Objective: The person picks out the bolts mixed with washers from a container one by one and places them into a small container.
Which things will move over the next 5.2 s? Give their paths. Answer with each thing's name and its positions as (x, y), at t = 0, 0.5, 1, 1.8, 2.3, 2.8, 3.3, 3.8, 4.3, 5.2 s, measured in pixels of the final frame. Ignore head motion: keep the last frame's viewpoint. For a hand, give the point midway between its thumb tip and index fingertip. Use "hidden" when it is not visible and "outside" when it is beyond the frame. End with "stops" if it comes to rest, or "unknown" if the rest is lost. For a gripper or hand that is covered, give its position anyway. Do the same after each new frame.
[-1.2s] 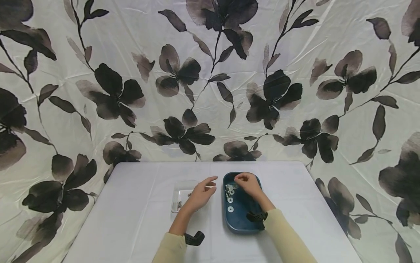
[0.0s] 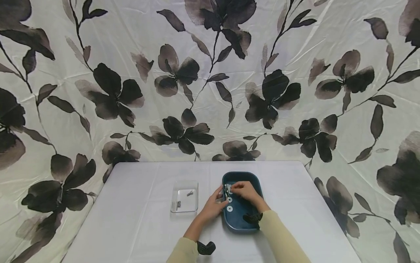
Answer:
small silver bolt: hidden hidden hidden hidden (229, 185) (232, 177) (224, 172) (215, 172) (206, 175) (196, 179)
left hand: (219, 192) (219, 192) (219, 193) (218, 193) (218, 193) (214, 192) (189, 183) (168, 182) (163, 187) (168, 191)
right hand: (225, 188) (222, 192) (224, 192) (224, 191) (226, 185) (227, 179) (219, 174) (210, 174) (203, 176) (192, 180)

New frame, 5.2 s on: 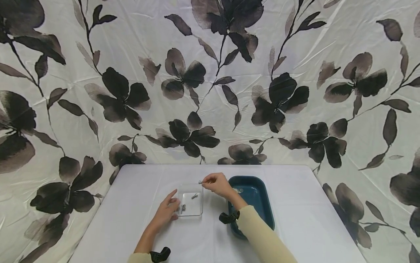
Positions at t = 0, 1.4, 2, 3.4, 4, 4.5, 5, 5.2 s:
small silver bolt: (201, 183) (191, 192) (189, 207) stops
left hand: (173, 194) (174, 195) (174, 195) (183, 190) (213, 196) (223, 203) stops
right hand: (197, 183) (187, 191) (188, 190) (229, 183) (234, 187) (229, 193) (228, 197) (228, 198)

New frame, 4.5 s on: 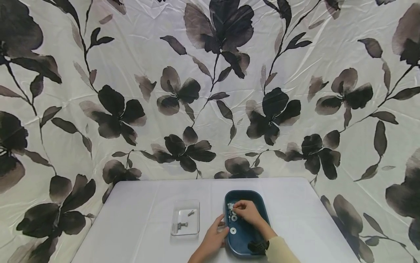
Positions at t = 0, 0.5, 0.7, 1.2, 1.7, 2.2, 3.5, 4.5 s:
small silver bolt: hidden hidden hidden hidden (231, 214) (232, 213) (231, 198) (222, 192)
left hand: (220, 218) (222, 219) (221, 219) (221, 218) (221, 217) (221, 218) (221, 216) (169, 204)
right hand: (226, 207) (226, 212) (225, 212) (225, 212) (224, 214) (228, 215) (228, 199) (218, 193)

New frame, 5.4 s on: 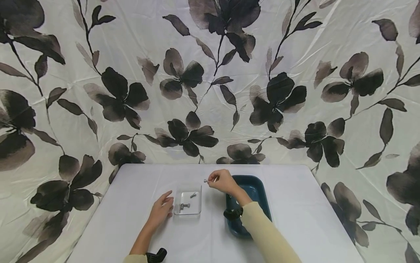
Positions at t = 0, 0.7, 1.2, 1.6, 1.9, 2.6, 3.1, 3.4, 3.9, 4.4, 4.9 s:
small silver bolt: (206, 180) (194, 186) (191, 189) (189, 190) (188, 191) (190, 194) (183, 196) stops
left hand: (167, 193) (171, 196) (172, 196) (172, 196) (172, 196) (171, 196) (171, 194) (174, 189) (189, 188) (207, 189) (215, 194)
right hand: (203, 181) (191, 187) (188, 189) (186, 191) (186, 192) (188, 192) (192, 189) (197, 186) (209, 182) (220, 178) (226, 180)

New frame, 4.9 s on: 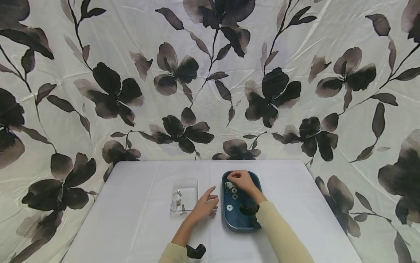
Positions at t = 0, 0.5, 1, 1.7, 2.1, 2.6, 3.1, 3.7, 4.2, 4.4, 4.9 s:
small silver bolt: hidden hidden hidden hidden (228, 188) (228, 187) (229, 186) (228, 175) (223, 168) (219, 167) (208, 166)
left hand: (211, 191) (215, 193) (217, 194) (217, 195) (217, 195) (217, 195) (217, 195) (217, 195) (216, 193) (211, 188) (185, 174)
right hand: (222, 177) (223, 182) (221, 187) (221, 189) (223, 187) (225, 186) (226, 186) (224, 175) (218, 168) (215, 167) (204, 166)

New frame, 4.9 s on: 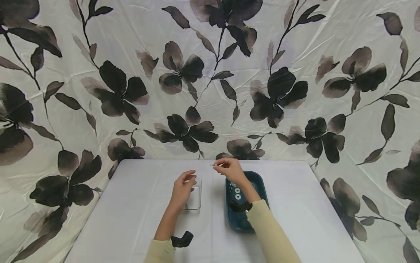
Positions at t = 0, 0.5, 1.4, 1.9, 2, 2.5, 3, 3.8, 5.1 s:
small silver bolt: (213, 165) (204, 167) (195, 174) (193, 180) (192, 180) (188, 184) (189, 196) (189, 196) hidden
left hand: (189, 173) (172, 177) (171, 187) (171, 189) (171, 189) (171, 189) (171, 190) (171, 188) (193, 180)
right hand: (208, 166) (201, 167) (192, 173) (189, 179) (188, 180) (184, 183) (183, 183) (189, 181) (222, 173)

